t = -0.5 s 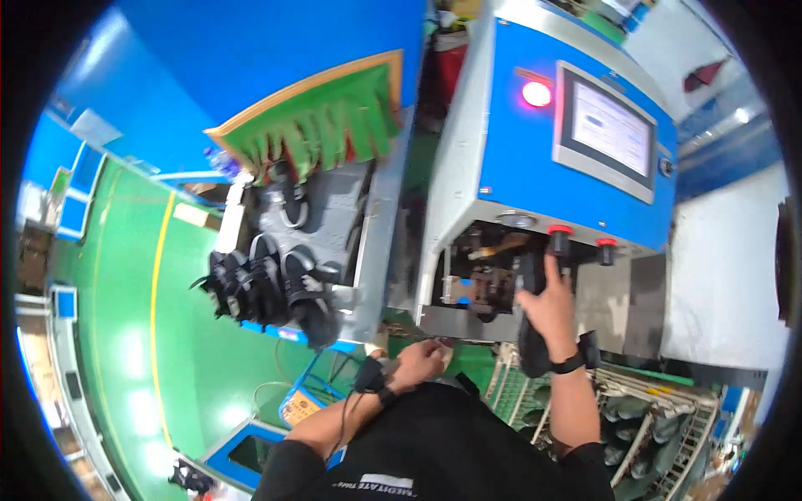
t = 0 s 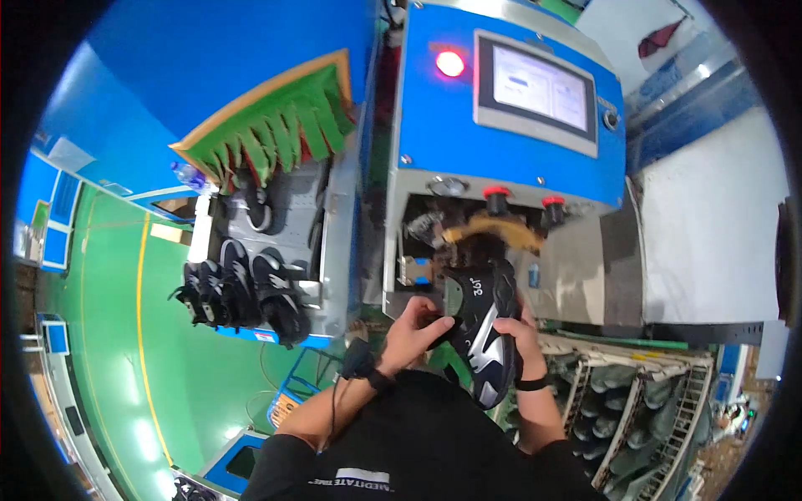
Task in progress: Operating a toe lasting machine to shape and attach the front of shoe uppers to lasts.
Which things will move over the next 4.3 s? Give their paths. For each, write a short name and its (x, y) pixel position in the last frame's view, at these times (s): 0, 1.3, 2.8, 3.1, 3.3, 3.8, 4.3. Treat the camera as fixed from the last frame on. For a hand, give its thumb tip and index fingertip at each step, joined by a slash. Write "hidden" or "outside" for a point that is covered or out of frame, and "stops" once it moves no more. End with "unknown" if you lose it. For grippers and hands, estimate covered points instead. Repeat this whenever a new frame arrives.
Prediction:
black sneaker with white logo: (484, 331) (480, 282) (371, 369) (400, 411) (404, 421) (381, 427) (241, 282)
gray-green shoe last: (456, 298) hidden (454, 329) (464, 468) hidden hidden hidden
left hand: (445, 323)/(433, 316) (435, 314)/(439, 311) (360, 360)/(354, 348) (383, 408)/(372, 394) (382, 433)/(380, 417) (359, 433)/(352, 421) (277, 320)/(285, 307)
right hand: (497, 320)/(499, 281) (462, 273)/(488, 230) (436, 369)/(473, 342) (447, 468)/(456, 474) (465, 492)/(467, 499) (472, 470)/(473, 472) (469, 399)/(469, 394)

